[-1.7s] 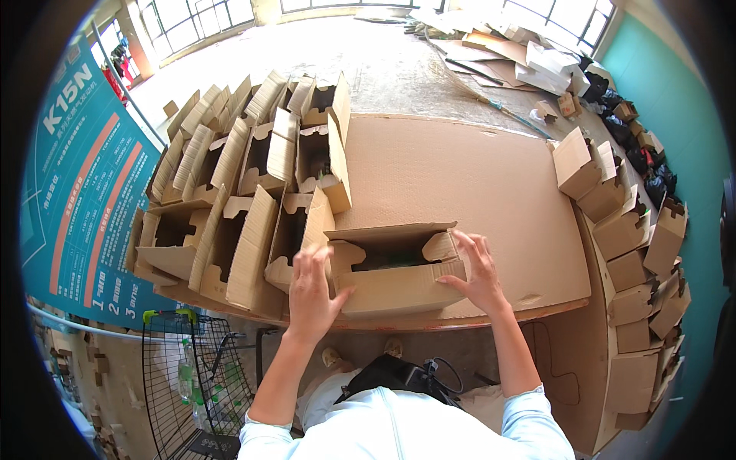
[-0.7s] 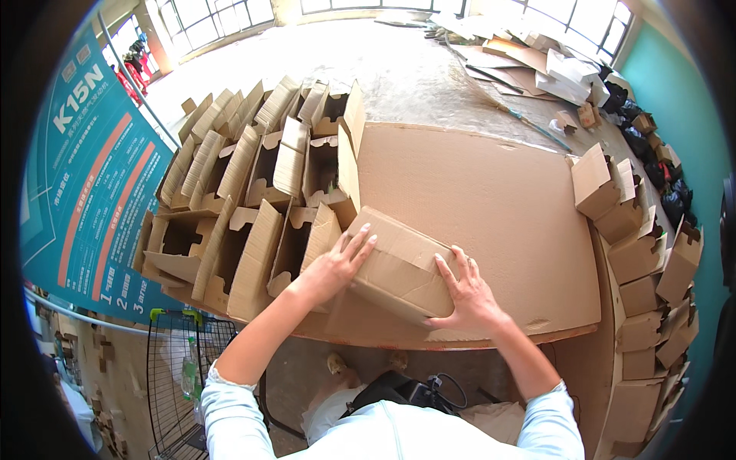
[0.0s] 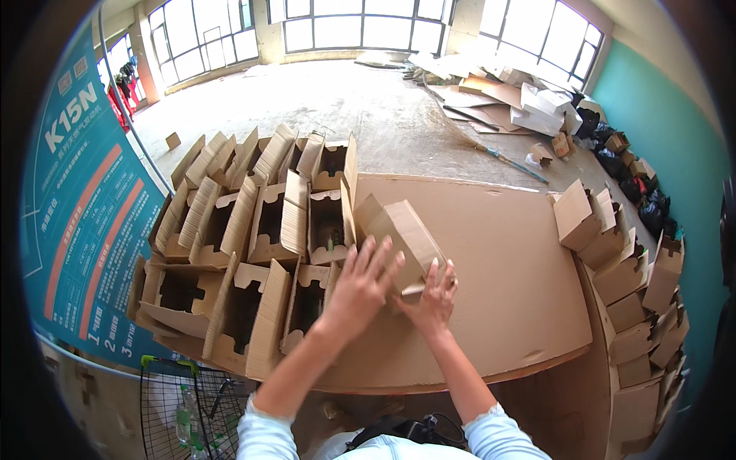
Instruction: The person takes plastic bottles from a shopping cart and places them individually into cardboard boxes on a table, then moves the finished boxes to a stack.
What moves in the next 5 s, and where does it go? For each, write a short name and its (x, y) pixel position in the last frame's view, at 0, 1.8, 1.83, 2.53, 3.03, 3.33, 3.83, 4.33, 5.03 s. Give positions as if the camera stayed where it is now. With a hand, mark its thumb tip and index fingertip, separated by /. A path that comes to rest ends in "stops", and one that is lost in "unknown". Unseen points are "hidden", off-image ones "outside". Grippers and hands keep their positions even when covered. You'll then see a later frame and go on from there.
brown cardboard box: (399, 242) (380, 180) stops
brown cardboard box: (576, 215) (576, 215) (576, 215) (563, 208) (440, 309) (451, 301) (446, 325) (431, 337) (415, 357)
clear plastic bottle with green cap: hidden hidden hidden hidden hidden hidden outside outside (388, 337)
left hand: (381, 295)/(401, 258) (425, 388)/(425, 359) (425, 387)/(425, 359) unknown
right hand: (397, 297)/(438, 261) (568, 235)/(585, 218) (569, 231)/(585, 215) (559, 219)/(563, 220) (484, 325)/(482, 321) (491, 322)/(493, 308) (491, 349)/(495, 338) (483, 357)/(486, 347) (448, 373)/(448, 374)

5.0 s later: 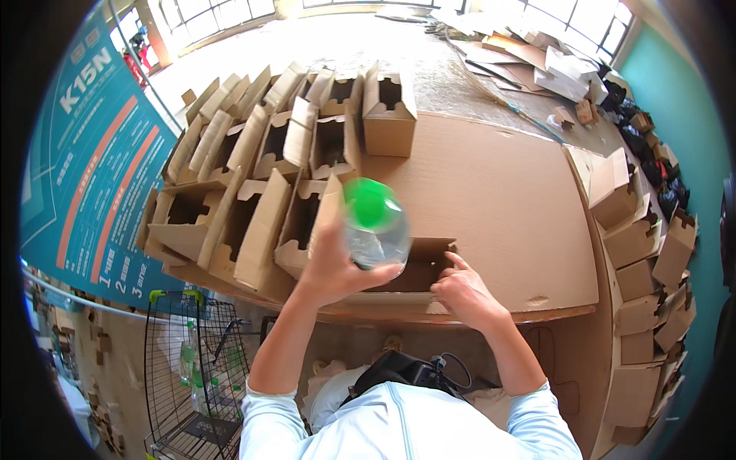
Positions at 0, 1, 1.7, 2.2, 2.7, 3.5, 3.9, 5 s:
brown cardboard box: (408, 271) (382, 266) (375, 268) (378, 272) (396, 233) (375, 161) (384, 171) (384, 171)
clear plastic bottle with green cap: (375, 230) (384, 273) hidden hidden hidden hidden hidden hidden
left hand: (386, 272)/(375, 216) (348, 286)/(345, 256) (349, 279)/(341, 243) (364, 304)/(366, 257) (369, 232)/(381, 192) (305, 334)/(308, 306) (355, 336)/(368, 313) (428, 319)/(432, 285)
right hand: (444, 298)/(443, 298) (428, 287)/(445, 267) (410, 278)/(425, 233) (400, 301)/(394, 253) (401, 270)/(418, 232) (359, 192)/(393, 164) (373, 225)/(401, 194) (656, 241)/(667, 233)

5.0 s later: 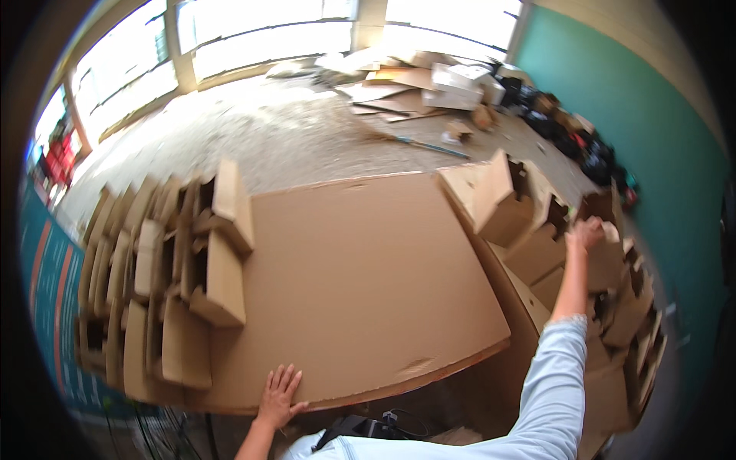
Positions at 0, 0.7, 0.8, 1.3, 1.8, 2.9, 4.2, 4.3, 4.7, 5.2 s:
brown cardboard box: (600, 239) (312, 356) (240, 393) (135, 440) (163, 414) (147, 402) (196, 399) (192, 395) (117, 420) (195, 390)
clear plastic bottle with green cap: hidden hidden hidden hidden outside outside (274, 360) (276, 356) hidden hidden
left hand: (306, 406)/(297, 375) (292, 427)/(286, 408) (270, 445)/(266, 429) outside/(172, 456) outside outside (260, 360)/(262, 356) (258, 357)/(261, 354) (195, 384)/(201, 374) outside
right hand: (572, 231)/(584, 217) (435, 311)/(456, 295) (378, 345)/(401, 330) (267, 394)/(271, 390) (274, 384)/(275, 374) (279, 413)/(281, 406) (282, 412)/(282, 411) (282, 407)/(282, 406) (296, 400)/(293, 394) (321, 364)/(314, 354)

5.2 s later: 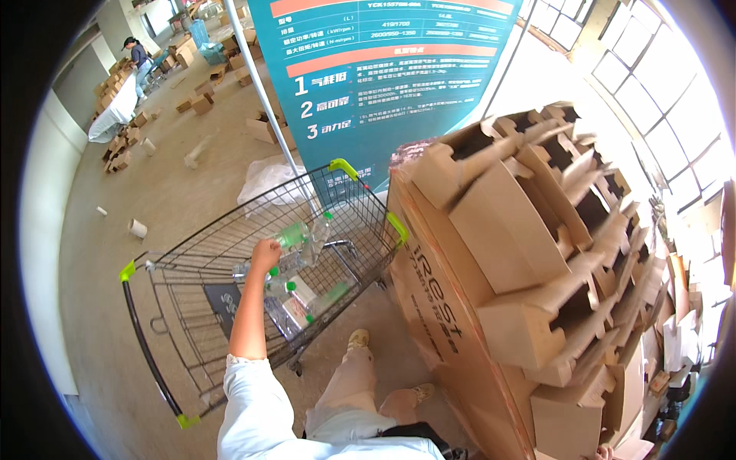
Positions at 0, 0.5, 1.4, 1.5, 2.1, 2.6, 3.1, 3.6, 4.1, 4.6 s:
brown cardboard box: (575, 416) (568, 450) (584, 415) (588, 421) (593, 431) (592, 424) (590, 422) (583, 416) (574, 410) (580, 422)
plastic bottle with green label and cap: (289, 239) (285, 243) (386, 255) (585, 325) (545, 412) (554, 414) (589, 419) hidden hidden hidden
left hand: (282, 249)/(282, 244) (288, 243)/(287, 232) (385, 272)/(383, 218) (600, 371)/(605, 284) (541, 416)/(547, 406) (556, 418)/(554, 413) (574, 414)/(588, 402) (573, 396)/(594, 382) (522, 418)/(539, 407) (522, 431)/(524, 417)
right hand: outside/(589, 454) outside (567, 454)/(576, 451) (569, 455)/(577, 453) (563, 455)/(566, 458) (564, 456)/(571, 456) (571, 447)/(589, 443) (568, 430)/(595, 414) (550, 449)/(593, 411) outside/(588, 432)

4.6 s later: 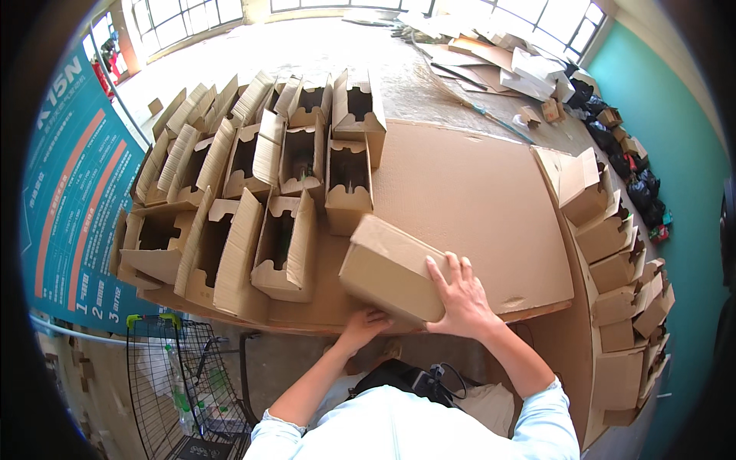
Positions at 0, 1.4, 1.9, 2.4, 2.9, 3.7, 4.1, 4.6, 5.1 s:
brown cardboard box: (397, 270) (405, 122) stops
brown cardboard box: (584, 187) (584, 187) (584, 187) (581, 187) (543, 199) (458, 258) (479, 260) (462, 283) (419, 287)
plastic bottle with green label and cap: hidden hidden hidden hidden hidden (219, 384) (219, 384) (232, 386) (155, 398)
left hand: (389, 323)/(384, 309) (380, 309)/(384, 289) (370, 310)/(379, 287) (369, 309)/(377, 285) (375, 309)/(382, 287) (221, 395)/(218, 386) (215, 394)/(214, 393) (242, 392)/(235, 387) (149, 395)/(152, 389)
right hand: (433, 323)/(434, 258) (381, 132)/(417, 117) (549, 181)/(566, 165) (578, 186)/(585, 184) (571, 226)/(567, 235) (524, 277)/(522, 267) (526, 289)/(524, 279) (509, 318)/(508, 306) (457, 330)/(461, 312)

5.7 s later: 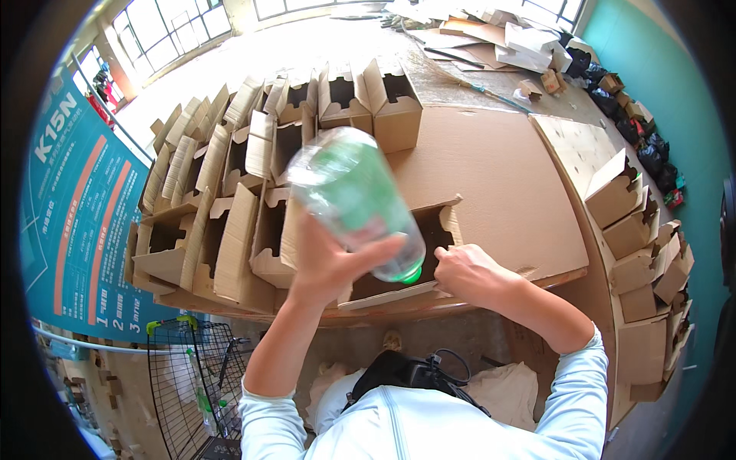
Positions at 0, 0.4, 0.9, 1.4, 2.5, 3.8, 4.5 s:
brown cardboard box: (408, 255) (373, 263) (374, 247) (358, 258) (439, 263) (378, 249) (379, 243)
plastic bottle with green label and cap: (357, 201) (384, 261) (387, 255) (354, 264) stops
clear plastic bottle with green cap: hidden hidden hidden hidden (219, 365) (387, 247) (391, 242)
left hand: (379, 246)/(351, 174) (369, 291)/(373, 254) (387, 250)/(388, 248) (192, 329)/(191, 313) (235, 368)/(220, 370) (364, 276)/(370, 239) (358, 251)/(350, 225)
right hand: (449, 282)/(450, 277) (424, 297)/(429, 295) (407, 286)/(415, 285) (435, 274)/(425, 267) (481, 256)/(470, 237) (422, 275)/(435, 270) (422, 276)/(433, 234)

